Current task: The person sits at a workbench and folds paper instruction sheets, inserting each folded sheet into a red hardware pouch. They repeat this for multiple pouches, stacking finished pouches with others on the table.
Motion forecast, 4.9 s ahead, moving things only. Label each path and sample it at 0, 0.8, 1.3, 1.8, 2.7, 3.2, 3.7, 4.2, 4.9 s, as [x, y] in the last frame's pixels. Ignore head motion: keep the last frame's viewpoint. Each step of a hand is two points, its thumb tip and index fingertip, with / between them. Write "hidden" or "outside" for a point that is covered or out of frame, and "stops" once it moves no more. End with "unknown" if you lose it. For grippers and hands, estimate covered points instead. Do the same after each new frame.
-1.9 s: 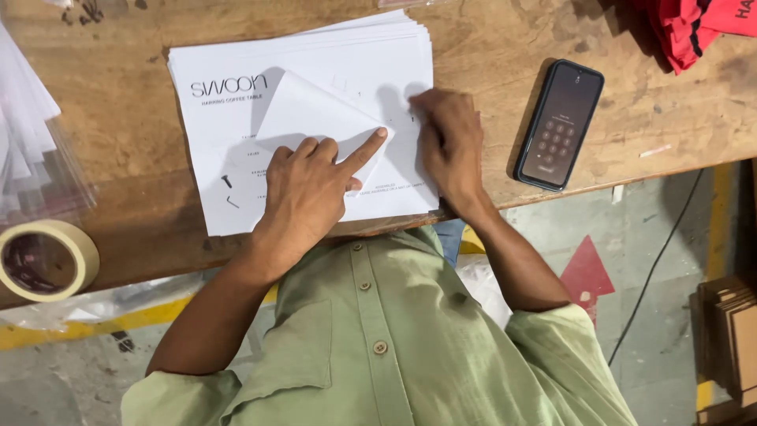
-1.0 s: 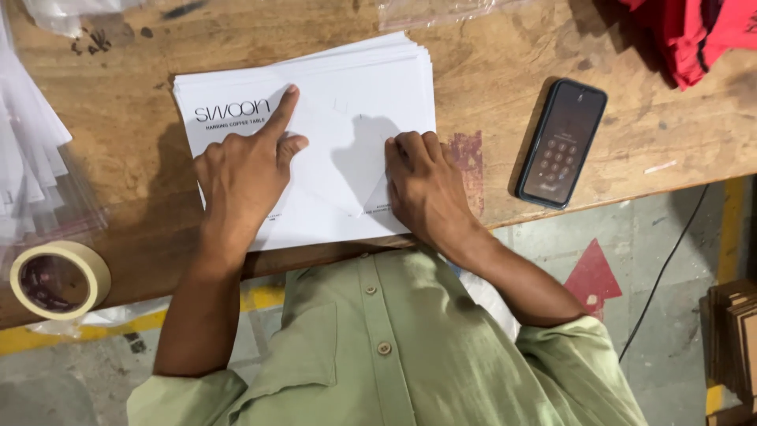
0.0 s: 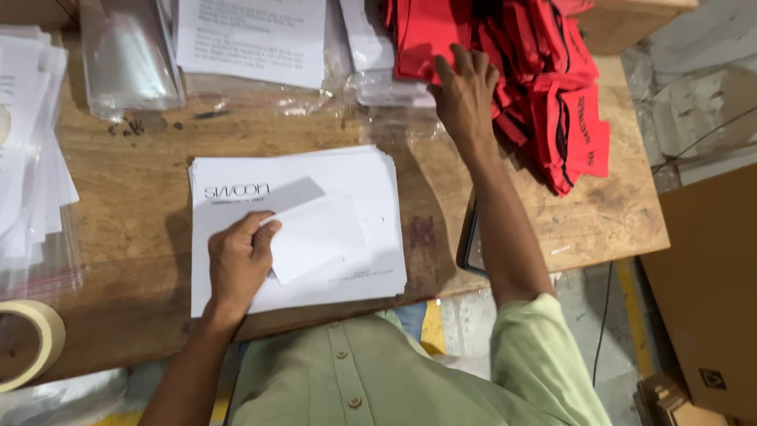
folded white paper sheet: [317, 237] [313, 237] [307, 240] [172, 210] [387, 209] [392, 204] [424, 185] [380, 260] [374, 235]
red hardware pouch: [431, 38] [412, 29] outside [271, 196] [316, 193] [336, 207] [297, 221] [303, 216] [311, 219]
left hand: [276, 222]/[271, 215] [280, 222]/[274, 216] [272, 226]/[266, 217] [111, 244]/[125, 237] [345, 219]/[342, 214] [308, 269]/[303, 271] [340, 255]/[320, 233] [322, 241]/[318, 236] [329, 265]/[330, 243]
right hand: [429, 90]/[435, 61] [403, 72]/[412, 46] [448, 60]/[443, 52] [331, 209]/[333, 181] [385, 238]/[383, 226] [381, 220]/[372, 221] [414, 216]/[420, 202] [393, 279]/[385, 266] [392, 249]/[380, 235]

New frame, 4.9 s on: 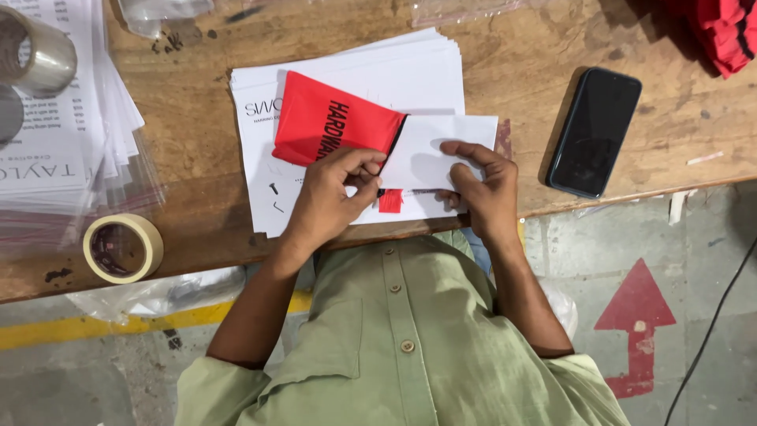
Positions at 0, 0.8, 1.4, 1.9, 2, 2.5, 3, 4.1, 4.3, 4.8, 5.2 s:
folded white paper sheet: [435, 151] [425, 161] [421, 172] [417, 179] [420, 181] [431, 157] [430, 153] hidden hidden hidden hidden
red hardware pouch: [335, 128] [324, 146] [317, 132] [322, 169] [327, 154] [340, 102] [354, 114] [348, 128] [350, 124] [526, 24] outside
left hand: [379, 182]/[382, 158] [396, 164]/[382, 138] [391, 148]/[388, 145] [379, 199]/[389, 177] [384, 175]/[386, 159] [404, 157]/[407, 132] [411, 156]/[414, 136] [402, 191]/[398, 164] [401, 194]/[389, 170] [408, 192]/[399, 167] [402, 195]/[394, 168]
right hand: [454, 169]/[442, 151] [434, 179]/[426, 156] unknown

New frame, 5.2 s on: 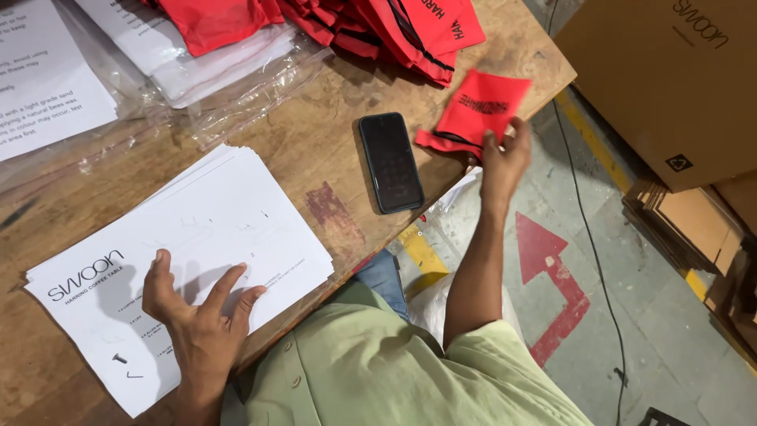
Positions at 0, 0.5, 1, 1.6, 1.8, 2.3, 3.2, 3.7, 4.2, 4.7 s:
red hardware pouch: [478, 112] [377, 185] stops
Swoon coffee table instruction sheet: [183, 270] [183, 270] [183, 270] [183, 270] [200, 237] [236, 230] [265, 235] [265, 232] [221, 217] outside
printed care instruction sheet: [45, 77] hidden hidden hidden hidden hidden [119, 78] [110, 67] [137, 88] [227, 259]
left hand: [261, 292]/[241, 274] [264, 294]/[242, 266] [275, 306]/[247, 263] [268, 292]/[245, 261] [255, 284]/[241, 265] [210, 286]/[176, 262] [225, 293]/[194, 271] [224, 293]/[190, 270] [180, 296]/[174, 270] outside
right hand: [492, 132]/[509, 117] [483, 115]/[502, 107] [302, 231]/[299, 216] [303, 241]/[295, 226] [301, 240]/[293, 224] [279, 267]/[271, 232] [142, 91]/[122, 86] [138, 82]/[140, 84] [209, 102]/[185, 92] [334, 219]/[310, 217]

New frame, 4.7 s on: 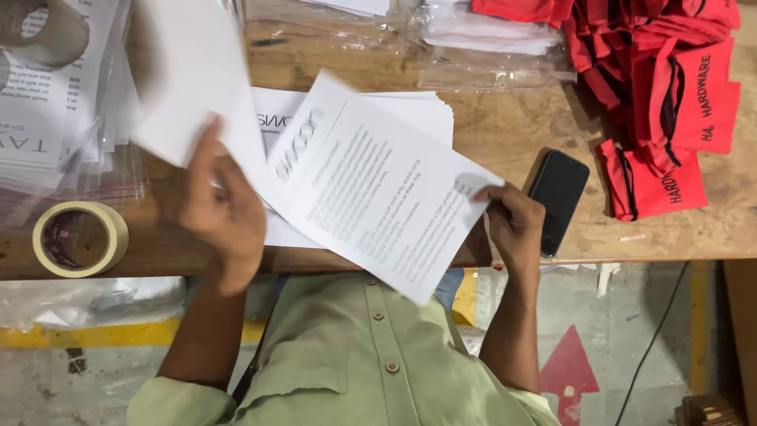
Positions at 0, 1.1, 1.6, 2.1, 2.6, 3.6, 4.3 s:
Swoon coffee table instruction sheet: [195, 77] [398, 191] [398, 206] [393, 208] [393, 209] [392, 195] [390, 154]
left hand: [223, 149]/[224, 125] [306, 130]/[298, 101] [324, 124]/[340, 116] [332, 135]/[344, 116] [333, 133]/[341, 121] [326, 128]/[331, 122] [301, 120]/[306, 112]
right hand: [496, 209]/[482, 195] [495, 177]/[502, 158] [491, 173]/[486, 172] [479, 173]/[476, 169] [479, 173]/[476, 173] [475, 154]/[501, 114] [481, 164]/[509, 131]

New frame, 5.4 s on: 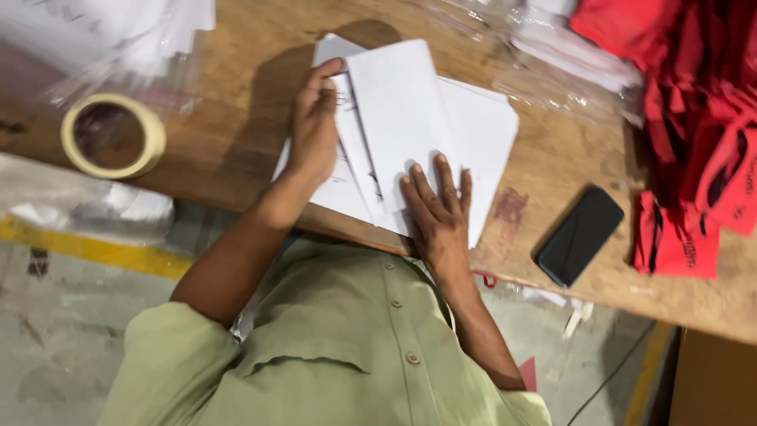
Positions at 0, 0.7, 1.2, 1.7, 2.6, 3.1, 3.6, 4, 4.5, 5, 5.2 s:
Swoon coffee table instruction sheet: [396, 128] [400, 144] [391, 167] [392, 163] [406, 168] [444, 125] [451, 140] [443, 143] [444, 143] [441, 142] [436, 134]
left hand: [329, 81]/[343, 63] [352, 97]/[362, 72] [347, 104]/[363, 73] [347, 102]/[360, 71] [366, 111]/[368, 66] [435, 220]/[446, 192] [436, 208]/[436, 194] [434, 206]/[431, 193] [435, 203]/[431, 190] [434, 205]/[432, 193] [437, 206]/[450, 178]
right hand: [412, 210]/[404, 178] [400, 228]/[395, 200] [380, 143]/[406, 101] [401, 136]/[427, 95] [453, 204]/[488, 163] [473, 163]/[477, 149] [476, 189]/[463, 161] [467, 193]/[452, 168] [467, 195]/[451, 171] [470, 193]/[452, 168] [463, 190]/[448, 161]

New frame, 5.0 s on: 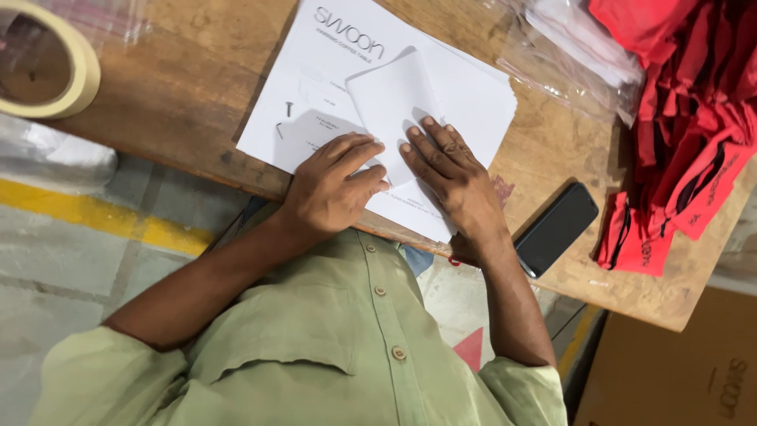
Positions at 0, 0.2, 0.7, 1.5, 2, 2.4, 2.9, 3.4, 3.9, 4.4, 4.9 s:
Swoon coffee table instruction sheet: [394, 112] [388, 102] [350, 108] [368, 143] [369, 143] [368, 144] [368, 158] [386, 152] [382, 153] [378, 178] [374, 174]
red hardware pouch: [645, 21] [645, 21] [645, 21] [645, 21] [645, 21] [645, 21] [645, 21] [645, 21] [645, 21] [645, 21] outside
left hand: [382, 187]/[380, 173] [386, 188]/[401, 157] [371, 170]/[367, 163] [367, 172]/[363, 145] [366, 180]/[367, 141] [361, 187]/[353, 103] [364, 187]/[376, 108] [358, 135]/[368, 131] [347, 127]/[354, 122] [351, 131]/[348, 128] [349, 128]/[344, 123]
right hand: [426, 173]/[406, 143] [418, 169]/[401, 136] [438, 181]/[431, 138] [429, 203]/[434, 157] [421, 190]/[425, 135] [373, 144]/[370, 78] [395, 202]/[404, 170] [404, 162]/[413, 155] [416, 159]/[419, 156] [529, 72]/[551, 59] outside/[566, 18]

